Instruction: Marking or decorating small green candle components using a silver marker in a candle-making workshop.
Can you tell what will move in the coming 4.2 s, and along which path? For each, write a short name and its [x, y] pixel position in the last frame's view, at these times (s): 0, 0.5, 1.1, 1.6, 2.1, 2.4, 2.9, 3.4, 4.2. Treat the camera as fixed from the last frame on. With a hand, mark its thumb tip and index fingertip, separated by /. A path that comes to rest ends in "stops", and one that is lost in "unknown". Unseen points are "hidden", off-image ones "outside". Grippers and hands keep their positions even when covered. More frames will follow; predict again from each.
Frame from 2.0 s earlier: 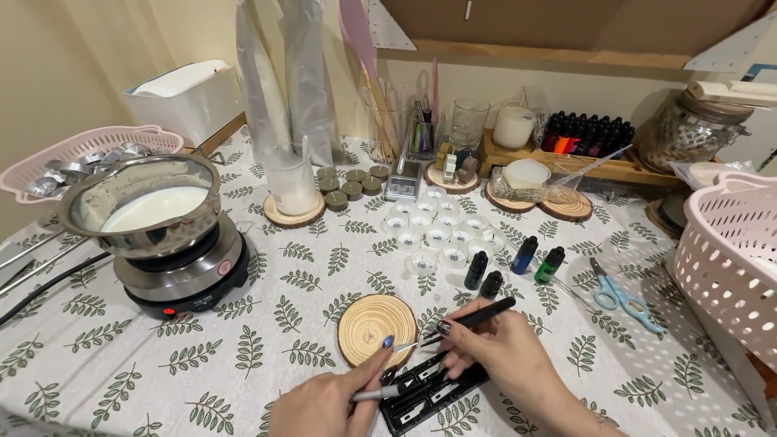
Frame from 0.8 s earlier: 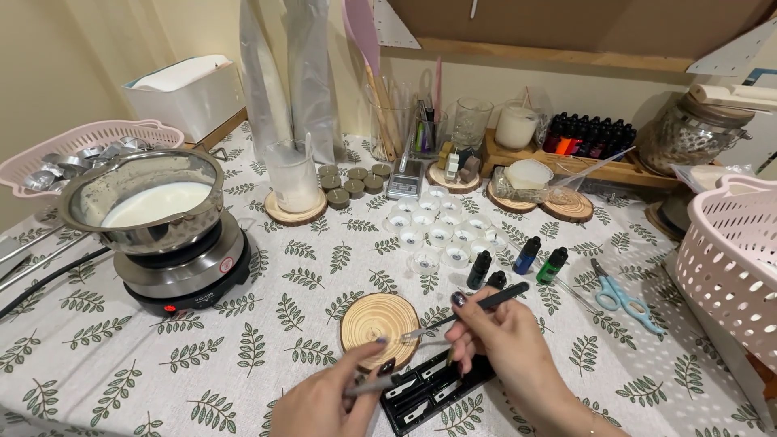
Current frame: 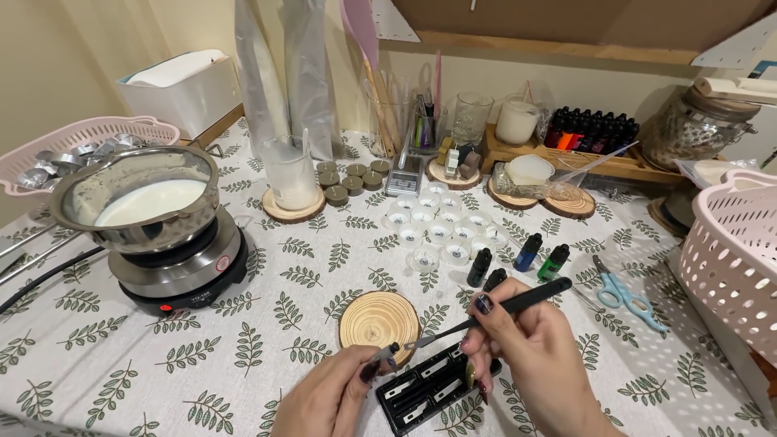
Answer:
silver craft knife handle: [379, 357] [383, 355] [388, 360] [385, 364] [374, 357] [368, 361] [373, 358] [367, 359] [401, 365]
black tweezers: [500, 310] [503, 300] [496, 304] [491, 309] [476, 311] [427, 322] [425, 288] stops
small craft knife blade: [420, 342] [425, 337] [423, 343] [417, 347] [383, 336] [383, 336] [378, 337] [378, 332] [460, 289]
left hand: [366, 370]/[377, 350] [369, 374]/[379, 346] [375, 375]/[383, 350] [385, 378]/[389, 349] [376, 372]/[381, 340] [367, 373]/[374, 339] [368, 370]/[374, 338] [368, 368]/[376, 338] [413, 368]/[413, 341]
right hand: [484, 303]/[478, 319] [486, 294]/[486, 315] [479, 297]/[478, 317] [472, 306]/[471, 325] [452, 320]/[448, 300] [443, 326]/[422, 298] [398, 324]/[394, 313] [391, 330]/[387, 326] [461, 295]/[464, 297]

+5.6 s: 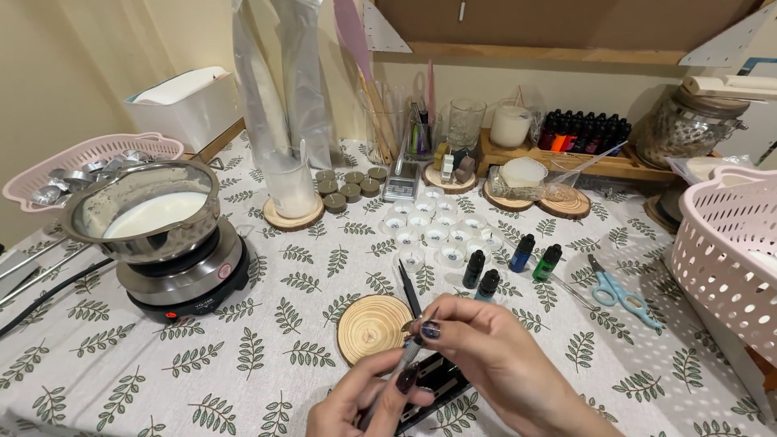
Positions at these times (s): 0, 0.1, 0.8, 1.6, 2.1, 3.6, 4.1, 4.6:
small craft knife blade: [416, 330] [415, 329] [424, 327] [426, 324] [425, 326] [434, 327] stops
left hand: [400, 376]/[403, 349] [400, 375]/[402, 350] [399, 384]/[406, 360] [405, 382]/[405, 363] stops
right hand: [434, 327]/[427, 329] [432, 330]/[426, 330] [441, 317]/[426, 320] [439, 323]/[438, 328] [435, 330]/[437, 336] [445, 316]/[445, 323] [444, 320]/[444, 327] [444, 320]/[444, 334]

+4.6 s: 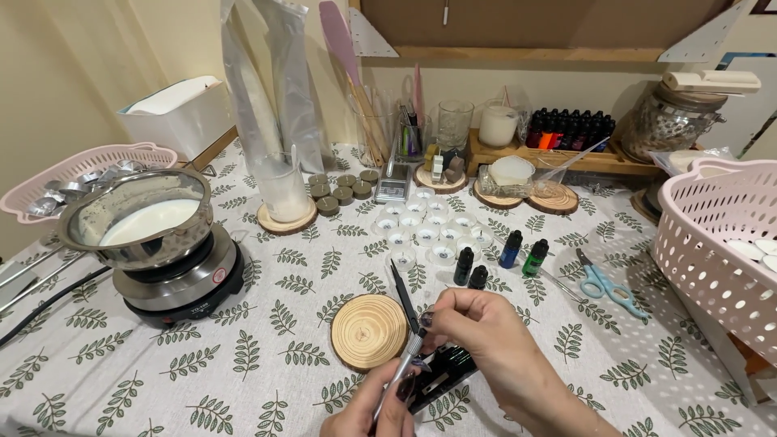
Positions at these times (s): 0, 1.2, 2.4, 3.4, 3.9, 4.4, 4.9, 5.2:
silver craft knife handle: [398, 375] [404, 364] hidden hidden hidden hidden [350, 382] [349, 380]
small craft knife blade: [424, 328] [424, 332] [435, 345] [451, 377] [448, 375] [414, 348] [416, 336] [415, 334]
left hand: [397, 385]/[405, 361] [388, 383]/[403, 403] unknown
right hand: [433, 317]/[434, 331] [430, 324]/[431, 335] [454, 333]/[442, 333] [467, 370]/[456, 368] [462, 366]/[456, 369] [446, 358]/[410, 325] [431, 352]/[412, 331] [416, 366]/[406, 336]

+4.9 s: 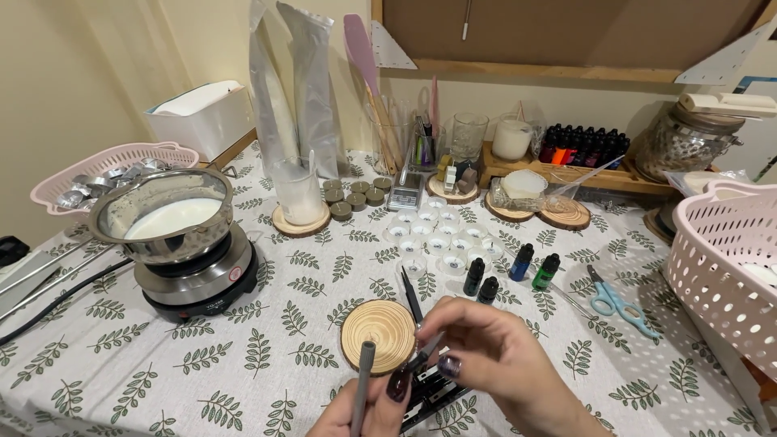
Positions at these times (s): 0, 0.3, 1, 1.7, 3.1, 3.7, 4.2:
silver craft knife handle: [362, 387] [361, 385] [368, 383] [376, 366] [381, 368] [383, 356] [394, 343]
small craft knife blade: [431, 345] [430, 343] [433, 341] [447, 324] [437, 329] [441, 325] [443, 319]
left hand: [399, 377]/[395, 369] [396, 373]/[394, 366] [401, 371]/[403, 367] [385, 373]/[390, 363] [372, 370]/[337, 326] [359, 366]/[347, 333] [352, 359]/[371, 359]
right hand: [450, 361]/[429, 339] [434, 374]/[423, 344] [434, 367]/[424, 343] [457, 328]/[449, 323] [442, 326]/[441, 329] [446, 319]/[443, 323] [450, 313]/[446, 315]

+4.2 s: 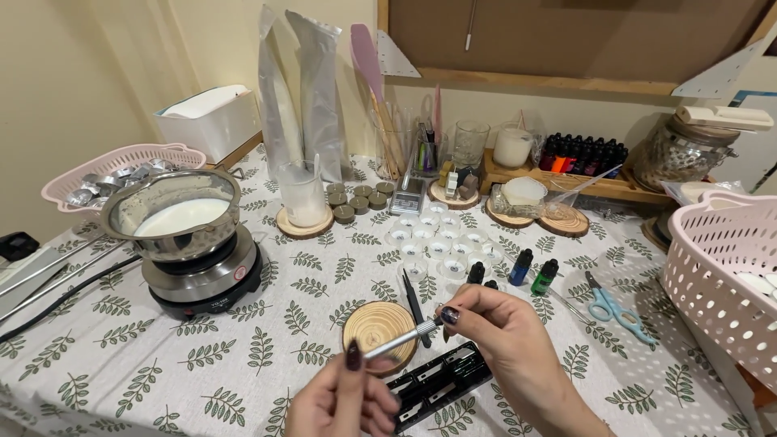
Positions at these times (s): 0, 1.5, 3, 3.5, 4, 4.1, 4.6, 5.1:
silver craft knife handle: [398, 341] [407, 351] [416, 352] [417, 350] [421, 340] [423, 340] stops
small craft knife blade: [447, 318] [443, 306] [433, 303] [431, 307] [438, 300] [439, 300] [433, 286] [428, 285]
left hand: [357, 357]/[375, 358] [374, 370]/[391, 378] [404, 387]/[397, 367] [408, 385]/[405, 365] [413, 369]/[429, 356] [415, 366]/[427, 351] [419, 360]/[438, 353] [423, 360]/[440, 352]
right hand: [453, 312]/[450, 314] [446, 321]/[444, 323] [440, 316]/[430, 314] [435, 322]/[434, 321] [441, 310]/[437, 313] [440, 309]/[437, 312] [441, 309]/[428, 306] [442, 307]/[419, 302]

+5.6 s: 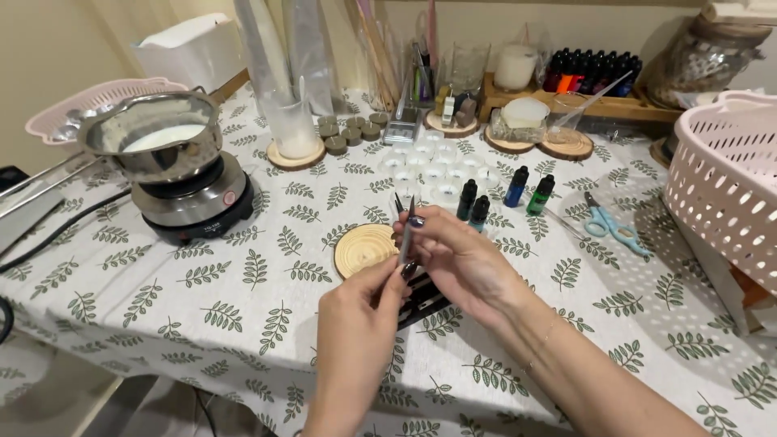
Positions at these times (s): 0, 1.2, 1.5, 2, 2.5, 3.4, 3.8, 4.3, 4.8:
silver craft knife handle: [404, 249] [410, 273] [406, 273] [403, 262] [399, 265] [397, 267] [391, 276] [390, 277] [389, 266]
small craft knife blade: [412, 208] [403, 217] [401, 217] [401, 220] [400, 220] [388, 215] stops
left hand: [402, 274]/[401, 253] [403, 290]/[406, 276] [405, 293]/[420, 284] [405, 287]/[400, 278] [407, 289]/[395, 287] [399, 293]/[403, 276] [389, 290]/[403, 278] [387, 290]/[405, 282] [392, 294]/[389, 276]
right hand: [416, 222]/[405, 217] [413, 226]/[403, 227] [411, 231]/[402, 234] [410, 234]/[406, 232] [407, 237]/[405, 236] [407, 234]/[392, 229] [401, 237]/[377, 231] [397, 240]/[374, 230] [400, 237]/[386, 230]

